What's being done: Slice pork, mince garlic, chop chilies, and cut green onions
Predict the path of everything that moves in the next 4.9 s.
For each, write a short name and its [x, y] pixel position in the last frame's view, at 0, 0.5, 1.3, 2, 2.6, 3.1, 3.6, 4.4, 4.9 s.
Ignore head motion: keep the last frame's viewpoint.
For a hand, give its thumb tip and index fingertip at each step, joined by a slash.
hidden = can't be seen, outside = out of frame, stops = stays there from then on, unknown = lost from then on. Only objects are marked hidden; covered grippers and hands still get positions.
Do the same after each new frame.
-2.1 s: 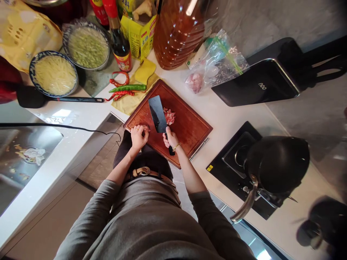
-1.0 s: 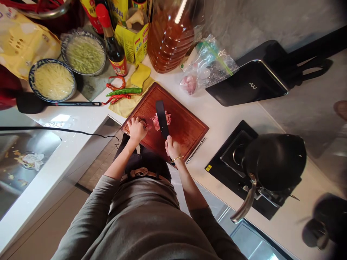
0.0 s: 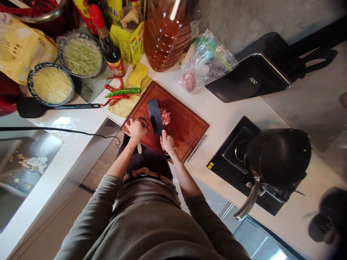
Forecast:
black cleaver: [147, 124] [145, 126] [143, 123] [142, 123] [139, 124] [139, 120] [142, 114] [139, 122] [140, 120]
chunk of raw pork: [143, 123] [139, 133] hidden hidden hidden hidden hidden [136, 132] [137, 129]
left hand: [146, 124]/[146, 125] [141, 130]/[140, 132] [143, 130]/[143, 133] [142, 130]/[143, 133] [142, 131]/[142, 133] [142, 130]/[142, 133] [141, 129]/[142, 131] [138, 130]/[137, 132] [139, 127]/[139, 128]

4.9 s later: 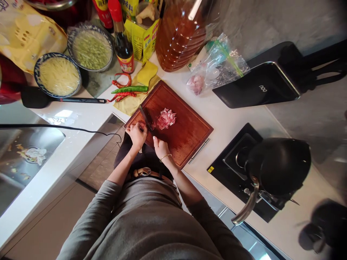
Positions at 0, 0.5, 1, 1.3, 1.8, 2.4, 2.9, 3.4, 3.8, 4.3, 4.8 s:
black cleaver: [146, 119] [146, 118] [140, 115] [145, 115] [147, 118] [147, 117] [145, 122] [146, 122] [144, 118] [156, 122] [149, 124]
chunk of raw pork: [142, 128] [143, 128] [140, 128] [139, 128] [143, 126] [144, 125] [143, 130] [144, 131] [147, 129] [151, 126] [147, 127]
left hand: [144, 126]/[144, 127] [145, 126]/[145, 127] [142, 126]/[142, 127] [141, 126]/[141, 127] [143, 126]/[141, 125] [145, 125]/[145, 125] [144, 128]/[143, 128] [144, 129]/[144, 128] [145, 129]/[145, 127] [152, 129]/[149, 127] [146, 128]/[144, 126]
right hand: [154, 137]/[152, 143] [153, 137]/[151, 142] [146, 131]/[147, 138] [153, 130]/[149, 140] [155, 136]/[154, 142] [151, 133]/[150, 140] [151, 140]/[151, 144] [152, 140]/[152, 145] [149, 136]/[149, 142] [162, 139]/[161, 144] [156, 140]/[157, 145]

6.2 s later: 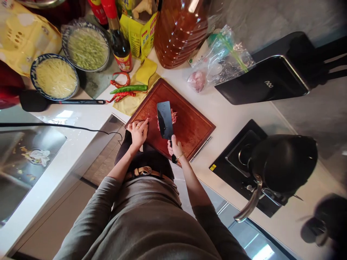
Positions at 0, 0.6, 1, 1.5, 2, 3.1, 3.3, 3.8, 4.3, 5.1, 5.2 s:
black cleaver: [165, 121] [181, 120] [150, 127] [143, 129] [141, 123] [143, 125] [142, 125] [145, 124] [145, 125] [143, 119] [142, 119]
left hand: [146, 126]/[147, 122] [152, 123]/[158, 121] [141, 131]/[140, 131] [143, 132]/[143, 132] stops
right hand: [174, 132]/[169, 144] [186, 135]/[178, 145] [160, 143]/[159, 149] [153, 145]/[154, 148] [149, 140]/[151, 145] [152, 143]/[153, 146] [151, 142]/[152, 145] [153, 142]/[154, 145] [152, 142]/[154, 146] [149, 136]/[151, 142] [150, 136]/[152, 141]

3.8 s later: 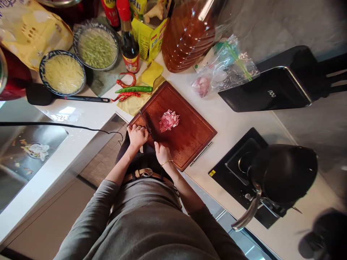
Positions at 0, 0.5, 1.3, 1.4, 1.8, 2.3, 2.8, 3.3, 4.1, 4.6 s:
black cleaver: [147, 125] [148, 125] [146, 120] [146, 119] [160, 125] [191, 117] [178, 121] [171, 131] [37, 147] [14, 162]
left hand: [147, 130]/[146, 132] [147, 129]/[147, 132] [147, 129]/[145, 132] [147, 129]/[145, 132] [147, 128]/[145, 129] [162, 128]/[158, 121] [166, 124]/[162, 106] [176, 114]/[172, 102] outside [4, 149]/[13, 146]
right hand: [155, 143]/[155, 147] [154, 143]/[155, 147] [152, 137]/[153, 143] [152, 137]/[153, 142] [170, 136]/[167, 148] [190, 134]/[184, 141] [181, 139]/[186, 141] [177, 144]/[183, 143] [47, 149]/[53, 143] [30, 155]/[38, 150]

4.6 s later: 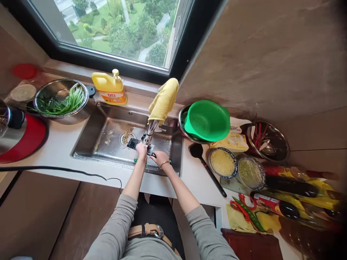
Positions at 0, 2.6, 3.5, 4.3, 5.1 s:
black cleaver: [136, 145] [176, 168] outside outside outside
left hand: [149, 140]/[152, 142] [171, 129]/[168, 131] outside outside outside
right hand: [150, 157]/[153, 156] [185, 190]/[186, 189] outside outside outside

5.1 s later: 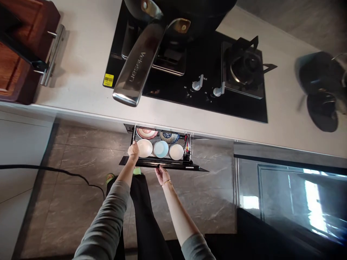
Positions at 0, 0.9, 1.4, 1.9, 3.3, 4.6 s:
small white bowl: [144, 148] [101, 165] hidden outside outside outside
dish drawer: [164, 163] [165, 153] hidden hidden hidden hidden
left hand: [137, 147]/[137, 144] [89, 181]/[92, 169] unknown
right hand: [159, 165]/[162, 168] [134, 155]/[127, 158] unknown

